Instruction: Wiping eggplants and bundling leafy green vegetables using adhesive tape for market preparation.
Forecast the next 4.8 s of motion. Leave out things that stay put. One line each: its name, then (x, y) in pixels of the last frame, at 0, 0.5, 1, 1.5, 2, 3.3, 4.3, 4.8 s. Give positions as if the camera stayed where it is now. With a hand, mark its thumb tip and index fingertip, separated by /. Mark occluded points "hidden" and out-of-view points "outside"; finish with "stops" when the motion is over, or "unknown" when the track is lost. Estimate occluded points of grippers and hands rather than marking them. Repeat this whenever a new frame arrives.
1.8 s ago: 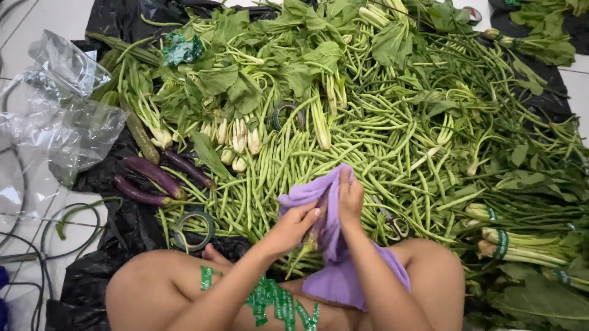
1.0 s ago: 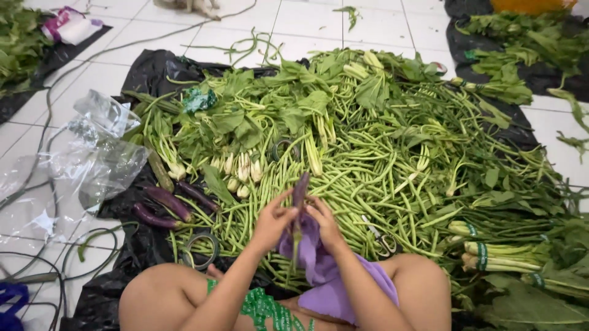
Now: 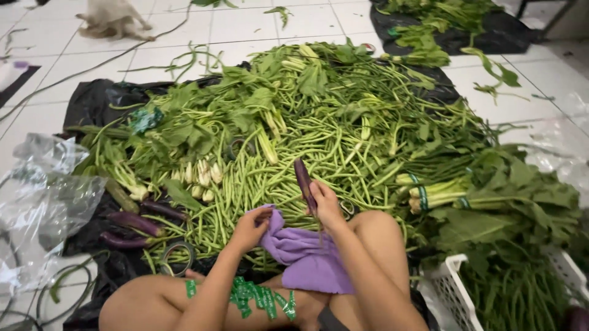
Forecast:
purple eggplant: (306, 186) (466, 249) outside outside outside hidden hidden hidden
purple cloth: (306, 255) (308, 250) (276, 239) (296, 242) (319, 250) (315, 250) (296, 245) (298, 238)
bunch of leafy greens with pale stems: (264, 140) (264, 140) (264, 140) (264, 140) (264, 140) (264, 140) (266, 139) (266, 107)
left hand: (267, 224)/(274, 212) (264, 226)/(268, 210) (249, 216)/(255, 205) (261, 216)/(264, 208) (272, 225)/(276, 214) (275, 227)/(277, 220) (267, 221)/(270, 219) (266, 215)/(269, 213)
right hand: (312, 184)/(308, 183) (471, 258)/(468, 237) outside outside outside (320, 176)/(321, 167) (273, 159)/(277, 144) (287, 114)/(289, 107)

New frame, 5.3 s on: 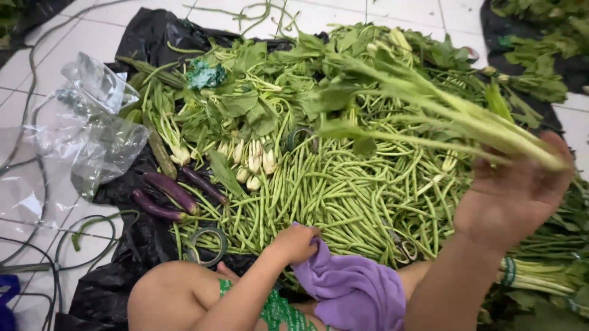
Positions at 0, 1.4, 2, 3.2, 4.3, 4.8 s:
purple cloth: (350, 287) (303, 245) (364, 302) (360, 297) stops
bunch of leafy greens with pale stems: (428, 106) (391, 276) (338, 287) (331, 238) (284, 205) (301, 218)
left hand: (313, 245)/(314, 239) (349, 293)/(321, 290) (321, 297)/(295, 283) (329, 260)/(318, 242) (273, 209)/(284, 200) (293, 213)/(301, 205)
right hand: (533, 157)/(553, 144) (408, 217)/(405, 204) (385, 271)/(388, 256) outside outside unknown

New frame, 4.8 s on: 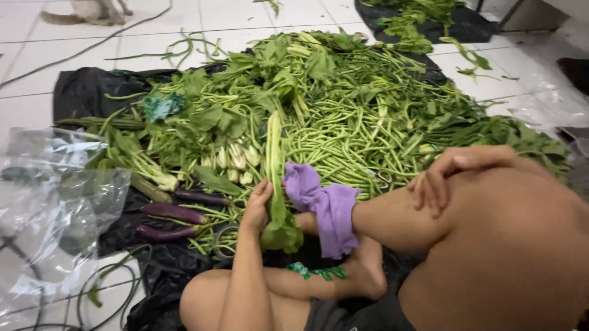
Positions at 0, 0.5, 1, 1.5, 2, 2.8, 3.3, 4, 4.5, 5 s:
bunch of leafy greens with pale stems: (276, 188) (288, 188) (302, 195) (299, 204) (300, 201) (301, 200) (282, 187) (269, 180) (275, 183) (282, 192)
left hand: (269, 184)/(272, 178) (285, 181)/(279, 178) (301, 195)/(291, 186) (292, 216)/(295, 209) (291, 215)/(294, 208) (298, 179)/(282, 163) (287, 181)/(277, 157) (260, 176)/(281, 173) (269, 178)/(282, 175) (271, 176)/(283, 172)
right hand: (547, 187)/(466, 267) outside/(95, 18) (323, 85)/(312, 109) (362, 158)/(353, 175) (384, 213)/(377, 226) (358, 196)/(356, 206) (315, 125)/(312, 123) (287, 119)/(282, 114) (291, 70)/(289, 75) (339, 7)/(339, 15)

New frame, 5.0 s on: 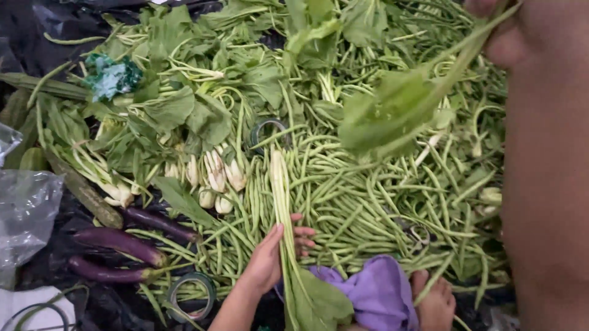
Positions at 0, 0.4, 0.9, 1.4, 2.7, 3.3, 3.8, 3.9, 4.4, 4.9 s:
bunch of leafy greens with pale stems: (293, 253) (300, 262) (303, 256) (300, 258) (310, 231) (312, 248) (316, 252) (319, 254) (315, 246) (314, 249)
loose green leaf: hidden hidden hidden hidden hidden hidden (332, 123) (313, 151) (358, 98) (362, 102)
left hand: (281, 224)/(300, 216) (296, 226)/(309, 215) (313, 237)/(304, 209) (315, 238)/(304, 216) (309, 232)/(310, 221) (299, 231)/(314, 211) (292, 217)/(302, 210) (294, 213)/(297, 206) (312, 235)/(298, 212) (313, 234)/(292, 209)
right hand: outside (337, 110)/(327, 107) (318, 189)/(318, 164) (337, 154)/(330, 155) (326, 114)/(333, 113) outside (349, 90)/(347, 116) (326, 135)/(332, 145) (402, 96)/(382, 92) (315, 177)/(331, 159)

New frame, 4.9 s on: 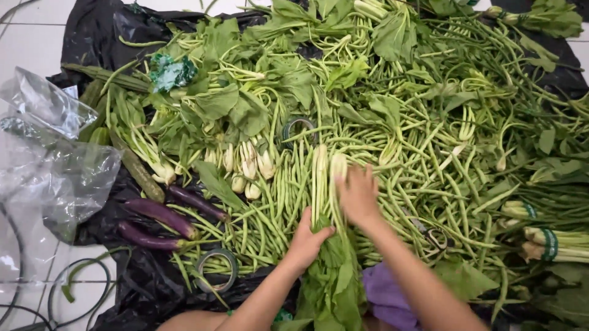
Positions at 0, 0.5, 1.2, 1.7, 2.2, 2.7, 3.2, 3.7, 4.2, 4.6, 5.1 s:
purple cloth: (385, 294) (385, 294) (385, 294) (385, 294) (385, 294) (385, 294) (385, 294) (385, 294) (385, 294) (385, 294) (347, 328)
bunch of leafy greens with pale stems: (329, 244) (337, 239) (335, 243) (334, 249) (349, 233) (332, 234) (358, 209) (386, 175) (386, 176) (401, 201) (376, 240)
left hand: (330, 230)/(311, 206) (334, 241)/(324, 207) (334, 249)/(336, 236) (339, 259)/(341, 253) (334, 269)/(328, 244) (331, 271)/(338, 259) (310, 236)/(324, 233) (309, 232)/(319, 232) (302, 228)/(310, 228) (312, 246)/(322, 228) outside
right hand: (336, 174)/(352, 161) (323, 203)/(327, 176) (329, 191)/(328, 178) (326, 190)/(329, 181) (350, 165)/(347, 159) (337, 169)/(338, 167) (413, 129)/(427, 124) (492, 114)/(489, 111) (491, 124)/(487, 126) (464, 114)/(456, 111) (353, 164)/(362, 150)

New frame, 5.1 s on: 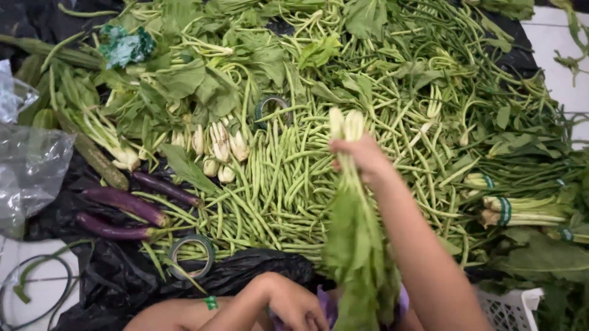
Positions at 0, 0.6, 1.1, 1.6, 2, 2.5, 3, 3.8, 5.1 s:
purple cloth: (331, 308) outside stops
bunch of leafy greens with pale stems: (357, 221) (342, 227) (325, 253) stops
roll of green printed tape: (191, 257) (191, 257) (191, 257) (183, 247) (177, 239) (316, 259) (334, 238) (327, 247) (347, 291)
left hand: outside (274, 239)/(265, 253) (243, 228)/(237, 242) (206, 241)/(188, 238) (193, 235)/(179, 227) (297, 236)/(304, 226) (330, 234)/(327, 235) (296, 234)/(313, 237) (317, 292)/(323, 307)
right hand: (333, 146)/(341, 132) (320, 151)/(345, 139) (418, 195)/(402, 173) (369, 241)/(357, 227) (351, 266)/(338, 256) (337, 237)/(326, 195) (348, 211)/(338, 215) (351, 229)/(335, 227) (373, 271)/(350, 268)

